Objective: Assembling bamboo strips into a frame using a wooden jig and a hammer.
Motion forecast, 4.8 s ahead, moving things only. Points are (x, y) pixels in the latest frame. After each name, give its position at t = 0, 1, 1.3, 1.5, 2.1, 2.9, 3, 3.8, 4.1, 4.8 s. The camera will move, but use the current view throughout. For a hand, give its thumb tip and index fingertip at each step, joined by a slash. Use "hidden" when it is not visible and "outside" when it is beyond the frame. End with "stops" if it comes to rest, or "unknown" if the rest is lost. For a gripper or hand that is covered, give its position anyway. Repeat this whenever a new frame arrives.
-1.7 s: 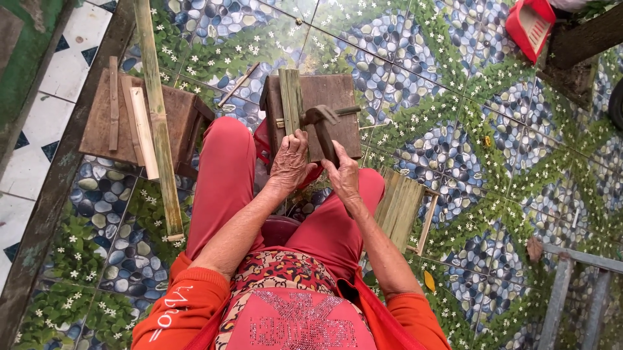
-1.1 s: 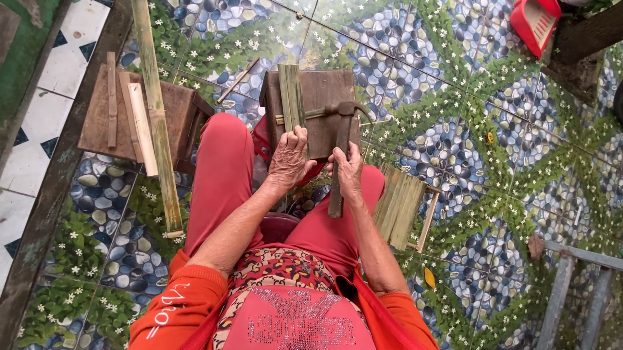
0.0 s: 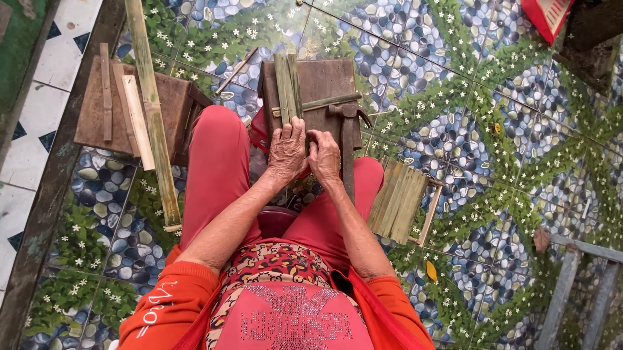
left hand: (304, 156)/(301, 121) (301, 154)/(298, 121) (301, 155)/(298, 122) (295, 154)/(295, 121) (298, 155)/(299, 125) (289, 139)/(284, 117) (290, 140)/(285, 117) (277, 111)/(278, 89) (286, 116)/(286, 87) (287, 114)/(286, 89)
right hand: (311, 143)/(307, 131) (303, 125)/(305, 125) (303, 129)/(305, 121) (298, 133)/(303, 118) (311, 129)/(316, 127) (302, 115)/(309, 105) (302, 115)/(308, 103) (307, 124)/(312, 109) (304, 117)/(306, 100) (300, 116)/(306, 99)

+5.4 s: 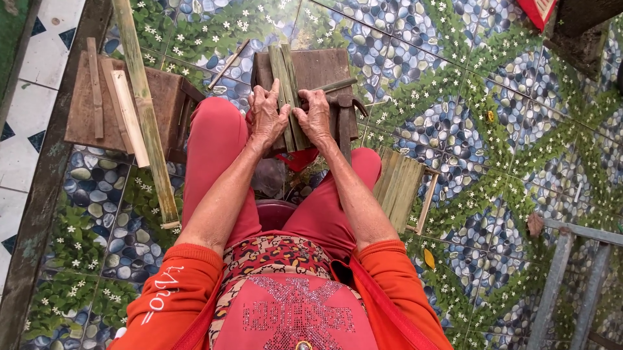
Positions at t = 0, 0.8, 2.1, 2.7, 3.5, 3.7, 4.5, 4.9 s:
left hand: (288, 107)/(278, 79) (282, 109)/(265, 83) (307, 145)/(302, 156) (301, 146)/(304, 154) (307, 145)/(305, 152) stops
right hand: (294, 109)/(299, 90) (310, 148)/(308, 150) (311, 143)/(309, 148) (311, 144)/(309, 149) (311, 145)/(308, 150) (311, 146)/(309, 151) (308, 145)/(308, 157) (334, 154)/(343, 158)

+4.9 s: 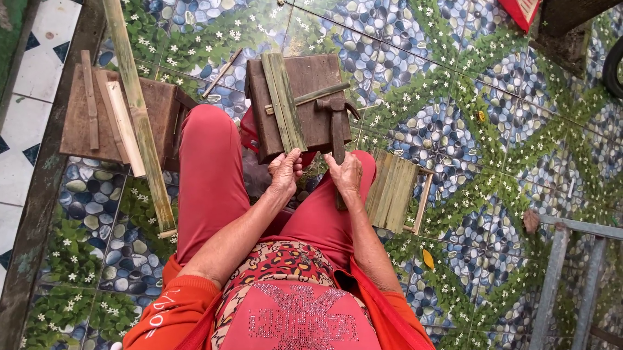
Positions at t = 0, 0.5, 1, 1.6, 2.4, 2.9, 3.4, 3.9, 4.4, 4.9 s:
claw hammer: (338, 138) (334, 138) (367, 100) (362, 120) (356, 135) (357, 142) (334, 156) (324, 156) (324, 155) (330, 159)
narrow bamboo crosspiece: (308, 97) (309, 101) (308, 101) (308, 107) stops
left hand: (300, 149)/(298, 154) (295, 150)/(293, 156) (294, 151)/(292, 156) (287, 153)/(285, 158) stops
right hand: (328, 157)/(338, 161) (326, 161)/(332, 164) (363, 126)/(373, 121) (360, 148)/(371, 142) (353, 160)/(363, 156) (346, 164)/(355, 163) (325, 181)/(335, 180) (317, 181)/(326, 180) (317, 181)/(325, 180) (320, 183)/(328, 185)

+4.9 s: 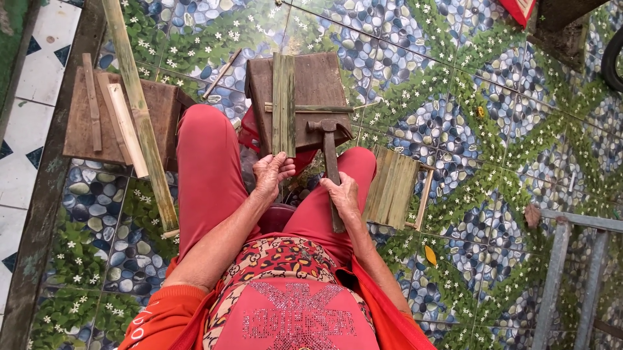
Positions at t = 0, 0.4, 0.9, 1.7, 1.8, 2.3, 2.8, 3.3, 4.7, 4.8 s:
left hand: (284, 152)/(286, 157) (284, 152)/(286, 157) (283, 150)/(285, 159) (317, 181)/(318, 174) (316, 183)/(318, 176) (307, 174)/(307, 176) (310, 171)/(309, 171) (296, 161)/(299, 162) (301, 139)/(300, 139) (301, 140)/(301, 140)
right hand: (320, 181)/(329, 182) (319, 180)/(329, 182) (326, 181)/(337, 185) (317, 182)/(318, 171) (320, 182)/(322, 170) (311, 179)/(313, 178) (315, 172)/(314, 176) (318, 165)/(317, 169) (306, 113)/(317, 105) (308, 112)/(317, 104)

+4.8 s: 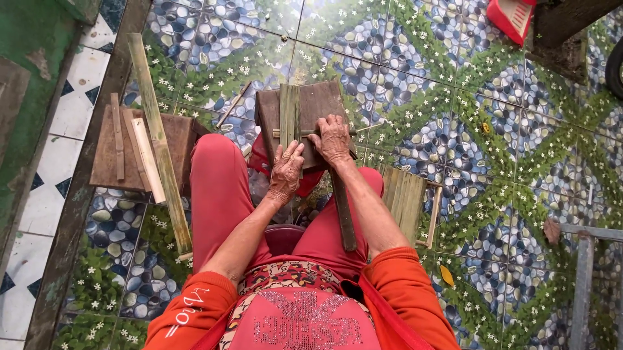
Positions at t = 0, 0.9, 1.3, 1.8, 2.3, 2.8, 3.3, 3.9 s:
narrow bamboo crosspiece: (309, 133) (311, 136) (312, 136) (311, 134) (312, 133) (314, 134) (335, 134) (334, 135)
left hand: (304, 162)/(303, 162) (303, 162)/(302, 162) (304, 162)/(301, 162) (302, 161)/(302, 161) (301, 158)/(301, 160) (290, 140)/(291, 143) (279, 134)/(277, 130) (278, 134)/(279, 131)
right hand: (310, 136)/(319, 128) (341, 137)/(348, 136) (344, 133)/(348, 131) (346, 131)/(349, 128) (352, 134)/(354, 127) (334, 148)/(332, 144) (305, 133)/(303, 125) (303, 131)/(300, 123)

